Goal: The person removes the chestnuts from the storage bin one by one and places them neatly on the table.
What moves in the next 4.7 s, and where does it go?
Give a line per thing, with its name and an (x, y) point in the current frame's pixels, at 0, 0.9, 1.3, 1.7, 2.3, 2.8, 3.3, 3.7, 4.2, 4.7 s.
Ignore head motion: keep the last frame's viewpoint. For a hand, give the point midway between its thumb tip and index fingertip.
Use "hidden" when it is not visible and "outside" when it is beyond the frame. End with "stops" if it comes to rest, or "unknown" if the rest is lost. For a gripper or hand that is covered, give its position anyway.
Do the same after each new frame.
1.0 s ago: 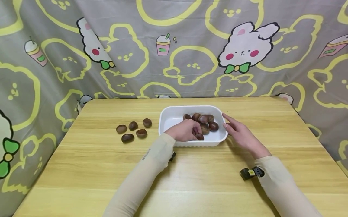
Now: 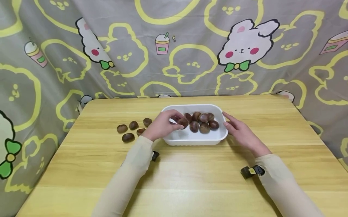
brown chestnut: (183, 122) (147, 119) (142, 122) (121, 123) (108, 131) stops
left hand: (184, 124) (147, 120) (142, 122) (121, 123) (107, 130) (109, 133) (110, 132) (110, 123) (138, 111) (169, 113)

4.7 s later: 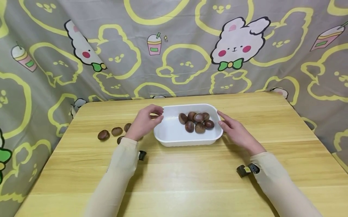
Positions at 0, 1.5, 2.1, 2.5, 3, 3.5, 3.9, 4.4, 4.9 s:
brown chestnut: (183, 118) (183, 118) (182, 121) (181, 123) (178, 121) (169, 119) (158, 120) (141, 128) (128, 133)
left hand: (163, 114) (186, 119) (184, 122) (183, 124) (181, 124) (172, 121) (161, 121) (145, 129) (131, 134)

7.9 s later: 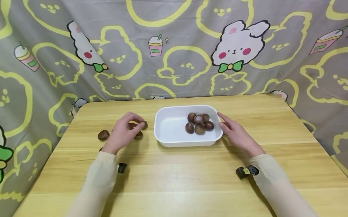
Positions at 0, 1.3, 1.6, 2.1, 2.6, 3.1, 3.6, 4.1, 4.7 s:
brown chestnut: (190, 128) (190, 128) (190, 128) (190, 130) (189, 131) (188, 130) (187, 126) (174, 122) (153, 124)
left hand: (143, 123) (189, 128) (190, 128) (191, 130) (192, 132) (191, 131) (190, 128) (176, 124) (154, 126)

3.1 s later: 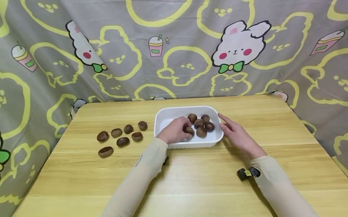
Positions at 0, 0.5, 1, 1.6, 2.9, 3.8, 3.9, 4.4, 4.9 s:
brown chestnut: (189, 131) (187, 127) (175, 123) (153, 125) (100, 137) (92, 150) stops
left hand: (191, 132) (190, 129) (177, 125) (154, 127) (100, 137) (92, 151) stops

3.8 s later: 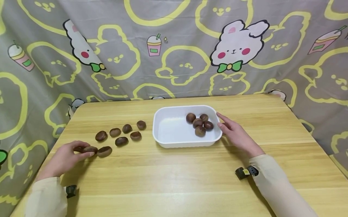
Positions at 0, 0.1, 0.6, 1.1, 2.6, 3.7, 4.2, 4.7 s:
left hand: (91, 151) (91, 151) (91, 150) (90, 150) (194, 128) (202, 132) (202, 134) (196, 130)

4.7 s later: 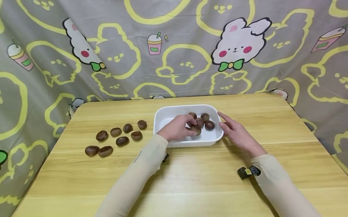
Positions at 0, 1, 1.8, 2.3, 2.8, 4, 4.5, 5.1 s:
brown chestnut: (196, 130) (172, 124) (137, 132) (135, 143) (133, 151) stops
left hand: (197, 130) (172, 126) (138, 133) (136, 144) (133, 151) (142, 136) (168, 128) (188, 121)

